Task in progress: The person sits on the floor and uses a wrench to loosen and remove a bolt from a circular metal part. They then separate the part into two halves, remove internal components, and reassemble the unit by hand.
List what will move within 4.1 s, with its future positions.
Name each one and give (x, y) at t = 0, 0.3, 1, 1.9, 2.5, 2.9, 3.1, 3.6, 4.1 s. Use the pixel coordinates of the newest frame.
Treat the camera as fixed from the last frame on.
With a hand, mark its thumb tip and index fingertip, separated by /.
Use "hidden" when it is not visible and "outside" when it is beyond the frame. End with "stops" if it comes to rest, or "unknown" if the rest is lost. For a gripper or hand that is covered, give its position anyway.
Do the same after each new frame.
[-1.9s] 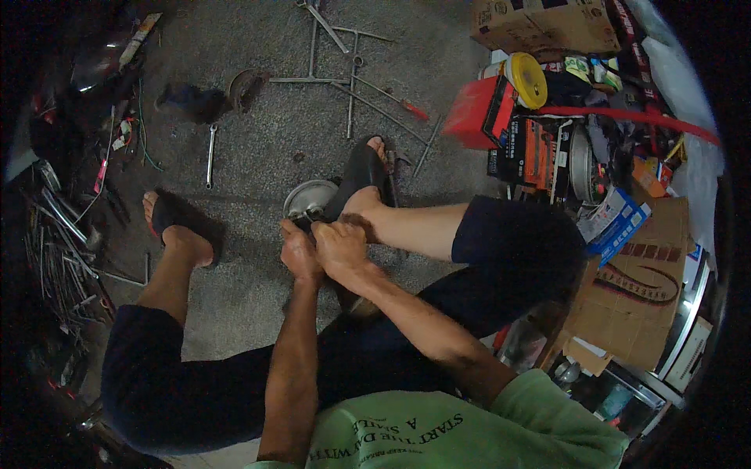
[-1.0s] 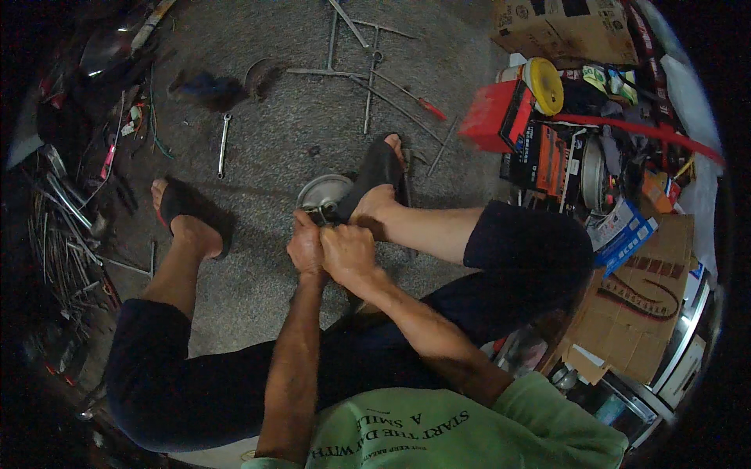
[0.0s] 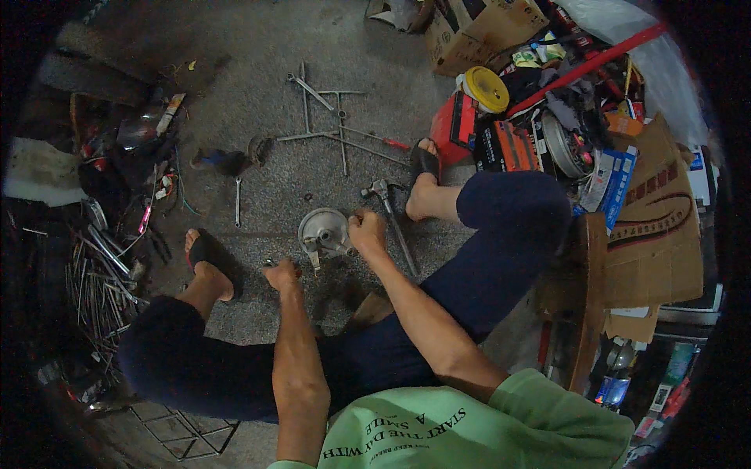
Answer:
round silver drum brake plate: (324, 232) (324, 232) (323, 221) (280, 5) outside outside (318, 10) (244, 102) (247, 102)
left hand: (282, 254)/(270, 260) (291, 263)/(273, 263) (311, 234)/(312, 241) (204, 105)/(197, 113) (214, 100)/(225, 102) (236, 97)/(238, 95) (260, 106)/(249, 97) (227, 154)/(243, 145) (220, 167)/(248, 157)
right hand: (348, 219)/(351, 216) (364, 217)/(368, 220) (342, 240)/(350, 217) (310, 85)/(305, 66) (359, 38)/(341, 39) (387, 57)/(381, 76) (349, 96)/(366, 64) (319, 194)/(293, 150) (316, 193)/(288, 153)

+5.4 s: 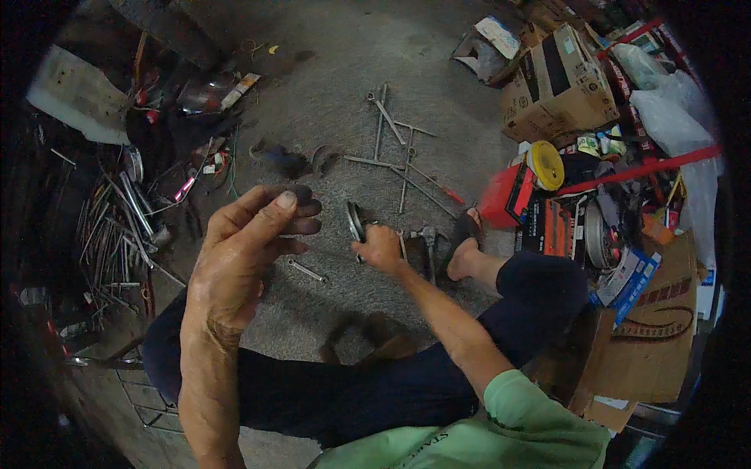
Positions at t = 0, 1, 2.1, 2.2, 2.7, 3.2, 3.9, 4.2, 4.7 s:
round silver drum brake plate: (356, 226) (335, 244) (335, 244) (335, 244) (335, 244) (335, 244) (340, 221) stops
left hand: (287, 197)/(305, 202) (230, 173)/(250, 169) (247, 220)/(244, 218) (252, 225)/(248, 223) (304, 249)/(294, 230) (324, 258)/(317, 226) (327, 242)/(307, 218) (327, 255)/(317, 216) (311, 236)/(296, 213)
right hand: (353, 246)/(369, 240) (363, 286)/(364, 281) (344, 311)/(338, 302) (343, 312)/(338, 303) (338, 302)/(341, 294) (335, 288)/(338, 279) (355, 257)/(367, 243) (359, 255)/(370, 240) (359, 261)/(371, 246)

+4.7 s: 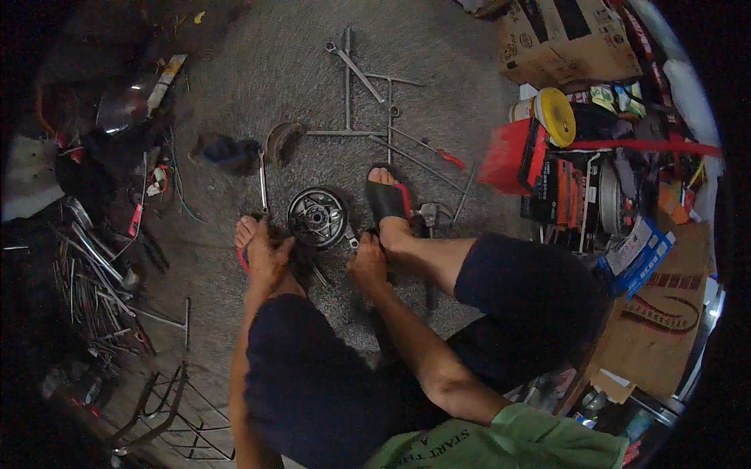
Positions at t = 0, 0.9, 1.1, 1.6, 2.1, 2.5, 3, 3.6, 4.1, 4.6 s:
pair of curved brake shoes with springs: (284, 142) (284, 142) (284, 142) (284, 142) (284, 142) (284, 142) (284, 142) (263, 140) (289, 153) (308, 198)
left hand: (288, 240)/(266, 216) (247, 392)/(225, 350) (205, 373)/(180, 336) (206, 365)/(183, 335) (214, 363)/(190, 333) (212, 358)/(190, 335) (235, 369)/(212, 343) (256, 145)/(254, 141) (278, 166)/(279, 152) (299, 203)/(287, 175)
right hand: (351, 254)/(362, 233) (335, 208)/(338, 200) (333, 210)/(336, 199) (343, 206)/(339, 204) (346, 208)/(343, 200) (357, 216)/(353, 206) (338, 181)/(340, 173) (256, 110)/(272, 111) (288, 154)/(297, 152) (313, 205)/(311, 185)

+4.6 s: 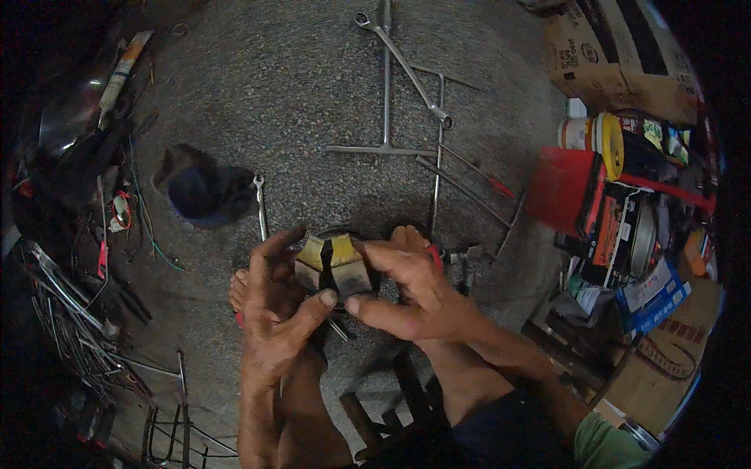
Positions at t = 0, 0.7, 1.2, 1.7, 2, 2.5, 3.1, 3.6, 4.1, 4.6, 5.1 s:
pair of curved brake shoes with springs: (332, 265) (352, 277) (337, 291) (373, 321) (353, 316) (349, 309) (372, 308) (360, 287) (347, 290) (354, 288) (331, 303)
left hand: (328, 296)/(302, 242) (310, 267)/(318, 242) (324, 261)/(326, 252) (355, 330)/(350, 303) (323, 311)/(332, 299) (346, 338)/(333, 285) (346, 323)/(330, 280) (326, 295)/(320, 290) (323, 292)/(311, 288) (335, 313)/(321, 291) (306, 302)/(288, 268)
right hand: (352, 306)/(345, 266) (370, 252)/(363, 262) (351, 267)/(352, 270) (400, 301)/(380, 299) (386, 313)/(377, 314) (383, 311)/(391, 291) (366, 294)/(376, 272) (361, 275)/(378, 260) (354, 297)/(373, 270) (375, 296)/(379, 269) (363, 344)/(343, 321)

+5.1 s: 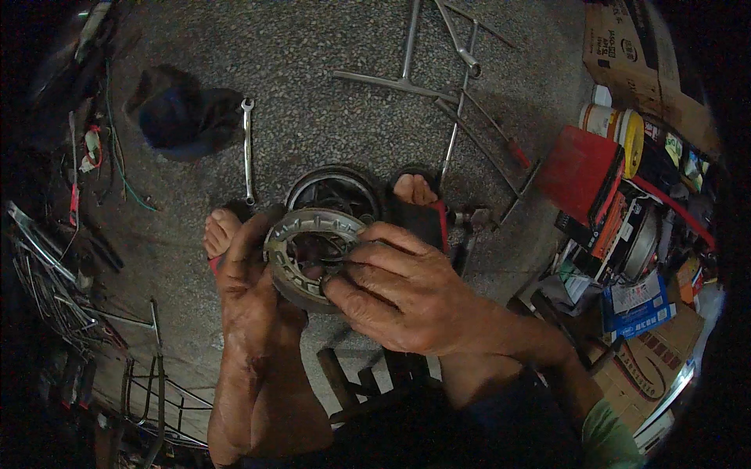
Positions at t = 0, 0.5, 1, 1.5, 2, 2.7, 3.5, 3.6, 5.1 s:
pair of curved brake shoes with springs: (319, 258) (320, 255) (350, 287) (336, 267) (322, 252) (323, 240) (341, 222) (343, 223) (364, 181)
left hand: (288, 254)/(271, 211) (259, 265)/(283, 205) (312, 301)/(323, 242) (307, 262)/(311, 248) (298, 251)/(297, 243) (285, 239)/(284, 228) (318, 218)/(296, 175) (320, 216)/(297, 175) (345, 170)/(329, 146)
right hand: (354, 313)/(332, 283) (343, 317)/(324, 297) (338, 262)/(347, 227) (332, 273)/(342, 245) (347, 280)/(324, 248) (338, 273)/(318, 248) (350, 258)/(348, 205) (352, 258)/(350, 203) (354, 158)/(375, 161)

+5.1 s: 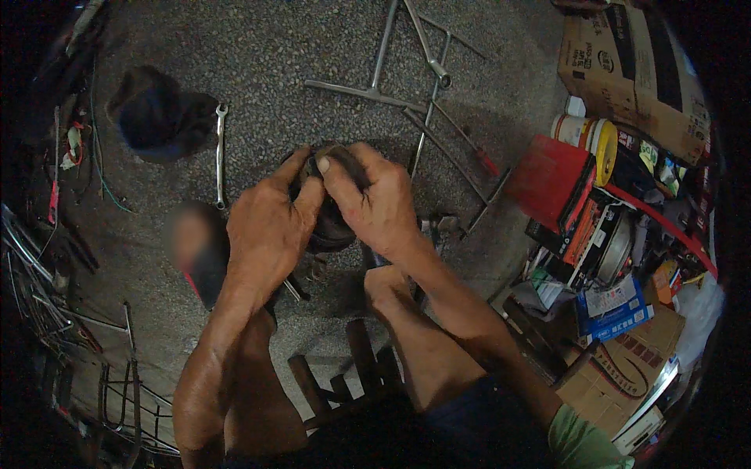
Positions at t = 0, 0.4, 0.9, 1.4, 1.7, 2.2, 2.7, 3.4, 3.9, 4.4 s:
round silver drum brake plate: (329, 225) (329, 225) (295, 259) (293, 259) (293, 258) (292, 257) (288, 254) (296, 257) (298, 251) (294, 247)
pair of curved brake shoes with springs: (331, 188) (325, 194) (294, 236) (291, 237) (291, 235) (290, 233) (286, 232) (294, 233) stops
left hand: (313, 176)/(299, 153) (300, 183)/(291, 160) (264, 211)/(255, 209) (257, 219)/(239, 199) (258, 222)/(245, 198) (255, 218)/(251, 207) (259, 206)/(253, 210) (261, 225)/(248, 203) (267, 228)/(242, 204) (265, 234)/(229, 201)
right hand: (322, 165)/(342, 168) (303, 149)/(331, 159) (260, 194)/(297, 188) (248, 197)/(289, 189) (259, 189)/(298, 190) (251, 190)/(287, 185) (266, 189)/(290, 180) (259, 194)/(276, 186) (272, 188)/(280, 184) (287, 190)/(287, 184)

